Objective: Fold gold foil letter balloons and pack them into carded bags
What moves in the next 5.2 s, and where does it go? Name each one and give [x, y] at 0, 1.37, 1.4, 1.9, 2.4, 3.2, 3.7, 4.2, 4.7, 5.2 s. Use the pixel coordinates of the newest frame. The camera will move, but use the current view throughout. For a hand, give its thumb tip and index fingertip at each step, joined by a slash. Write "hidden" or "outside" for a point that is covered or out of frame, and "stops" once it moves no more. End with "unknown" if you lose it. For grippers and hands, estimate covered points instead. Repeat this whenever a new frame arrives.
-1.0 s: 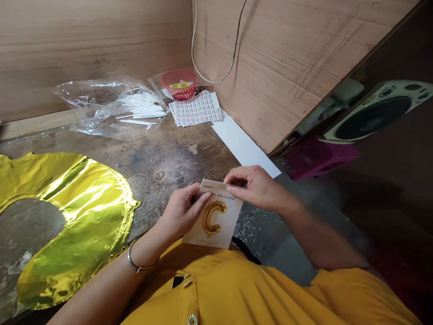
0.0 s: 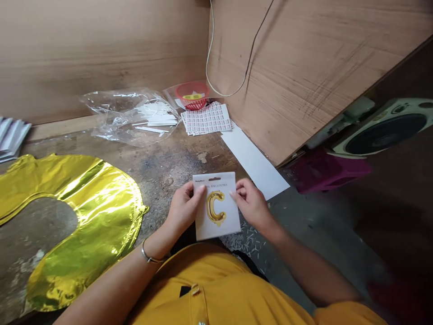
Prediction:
white balloon card with gold C: [216, 206] [212, 163] [212, 163] hidden hidden [212, 163] stops
white balloon card with gold C: [253, 162] [256, 160] [257, 160] [228, 169] [212, 192] [215, 223] [211, 236] [214, 235] [220, 234] [217, 229]
left hand: [204, 183]/[204, 181] [210, 176]/[212, 164] [210, 176]/[212, 165] [222, 165]/[223, 166] [205, 186]/[207, 184] [202, 189]/[204, 184] [208, 202]/[207, 208] [211, 209]/[205, 219] [215, 209]/[206, 219] [213, 206]/[209, 214]
right hand: [235, 189]/[234, 187] [276, 175]/[285, 175] [279, 172]/[288, 174] [273, 196]/[267, 198] [230, 188]/[228, 186] [225, 191]/[231, 193] [228, 192]/[225, 194] [227, 207]/[225, 210] [234, 209]/[228, 206] [234, 208]/[229, 203]

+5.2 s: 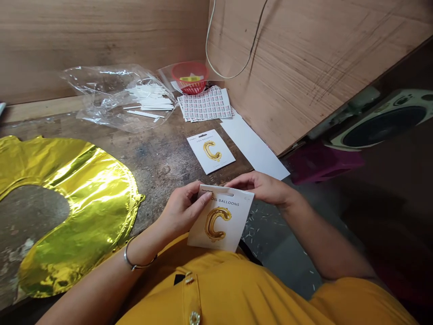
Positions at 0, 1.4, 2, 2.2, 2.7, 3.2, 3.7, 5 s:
white balloon card with gold C: [219, 218] [210, 140] [209, 144] stops
white balloon card with gold C: [252, 147] [248, 144] [260, 151] [249, 150] [246, 146] [212, 182] [218, 230] [210, 222]
left hand: [211, 195]/[207, 204] [208, 161]/[209, 151] [209, 161]/[209, 150] [209, 162]/[209, 150] [217, 151]/[221, 154] [202, 174]/[204, 175] [199, 184]/[194, 187] [205, 199]/[204, 205]
right hand: [233, 197]/[227, 192] [257, 146]/[260, 150] [279, 154]/[282, 163] [272, 155]/[276, 163] [284, 170]/[282, 179] [227, 170]/[227, 168] [232, 176]/[227, 175] [222, 194]/[223, 196]

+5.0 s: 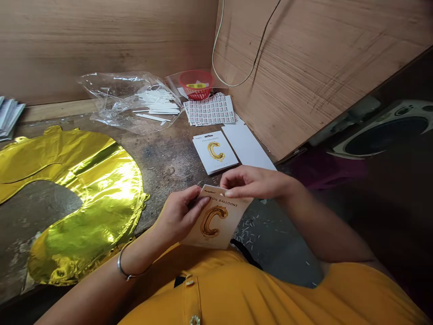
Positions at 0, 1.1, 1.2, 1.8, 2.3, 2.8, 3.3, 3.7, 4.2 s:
white balloon card with gold C: [216, 218] [213, 151] stops
white balloon card with gold C: [248, 147] [248, 147] [248, 147] [260, 150] [238, 164] [223, 182] [223, 218] [219, 214] [231, 219]
left hand: [209, 199]/[208, 206] [214, 162]/[216, 152] [215, 163]/[216, 153] [214, 162]/[215, 151] [227, 171]/[225, 169] [209, 183]/[209, 179] [207, 189]/[212, 185] [210, 188]/[205, 194] [218, 198]/[214, 203]
right hand: [226, 194]/[226, 197] [221, 144]/[223, 143] [227, 146]/[230, 142] [278, 161]/[288, 165] [253, 185]/[249, 182] [235, 180]/[229, 178] [225, 183]/[224, 183] [224, 184]/[219, 189] [230, 198]/[229, 201]

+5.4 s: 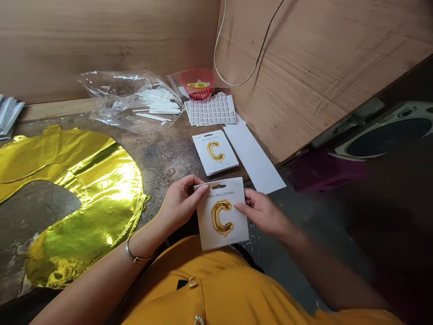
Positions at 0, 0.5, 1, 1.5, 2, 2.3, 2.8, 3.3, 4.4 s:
white balloon card with gold C: [223, 213] [217, 149] [212, 147] [212, 147] [212, 147] [212, 147] [212, 147] [212, 147] hidden
white balloon card with gold C: [253, 156] [253, 156] [255, 153] [268, 161] [205, 187] [196, 189] [202, 228] [206, 230] [216, 148]
left hand: [208, 185]/[203, 192] [212, 154]/[215, 142] [217, 161]/[218, 151] [229, 153]/[229, 155] [201, 179]/[203, 183] [193, 185]/[197, 181] [190, 195]/[199, 192] [201, 194]/[196, 201] [199, 151]/[197, 136]
right hand: [241, 194]/[239, 197] [219, 144]/[222, 145] [266, 170]/[275, 169] [278, 179]/[278, 182] [226, 171]/[223, 172] [222, 179]/[216, 179] [213, 183]/[212, 182] [212, 191]/[206, 193] [223, 141]/[223, 140]

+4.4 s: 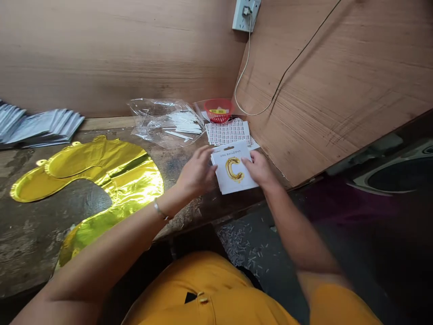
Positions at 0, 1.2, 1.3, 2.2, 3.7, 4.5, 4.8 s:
white balloon card with gold C: [235, 168] [207, 167] stops
gold foil letter C balloon: [132, 176] [132, 185] [133, 186] [124, 186] [133, 189] [124, 189] [124, 188]
left hand: [218, 169]/[217, 155] [89, 225]/[86, 221] [89, 226]/[87, 214] [56, 197]/[72, 192] [89, 211]/[100, 200] [128, 229]/[132, 206] [132, 238]/[132, 212]
right hand: [239, 162]/[238, 161] [145, 213]/[135, 211] [146, 212]/[137, 210] [141, 207]/[124, 210] [110, 168]/[114, 169] [129, 236]/[125, 203] [151, 220]/[146, 194]

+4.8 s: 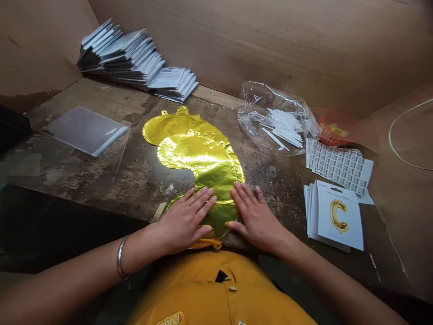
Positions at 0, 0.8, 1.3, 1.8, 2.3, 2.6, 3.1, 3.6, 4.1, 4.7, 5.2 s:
gold foil letter C balloon: [213, 170] [209, 158] [211, 155] [215, 132] [220, 181] [220, 184] [214, 173] [216, 169] [215, 166] [219, 166] [215, 193]
left hand: [210, 227]/[214, 199] [173, 149]/[160, 135] [172, 152]/[167, 141] [187, 117]/[190, 111] [208, 222]/[213, 224] [202, 232]/[215, 218] [198, 193]/[189, 162] [214, 186]/[219, 170] [202, 164]/[200, 148] [211, 182]/[216, 167] [201, 202]/[204, 203]
right hand: [228, 218]/[230, 188] [216, 194]/[208, 179] [216, 194]/[208, 179] [233, 187]/[235, 160] [254, 220]/[249, 191] [246, 210]/[234, 206] [238, 182]/[241, 191] [239, 177]/[239, 182] [220, 194]/[218, 173] [234, 190]/[225, 186] [232, 219]/[222, 202]

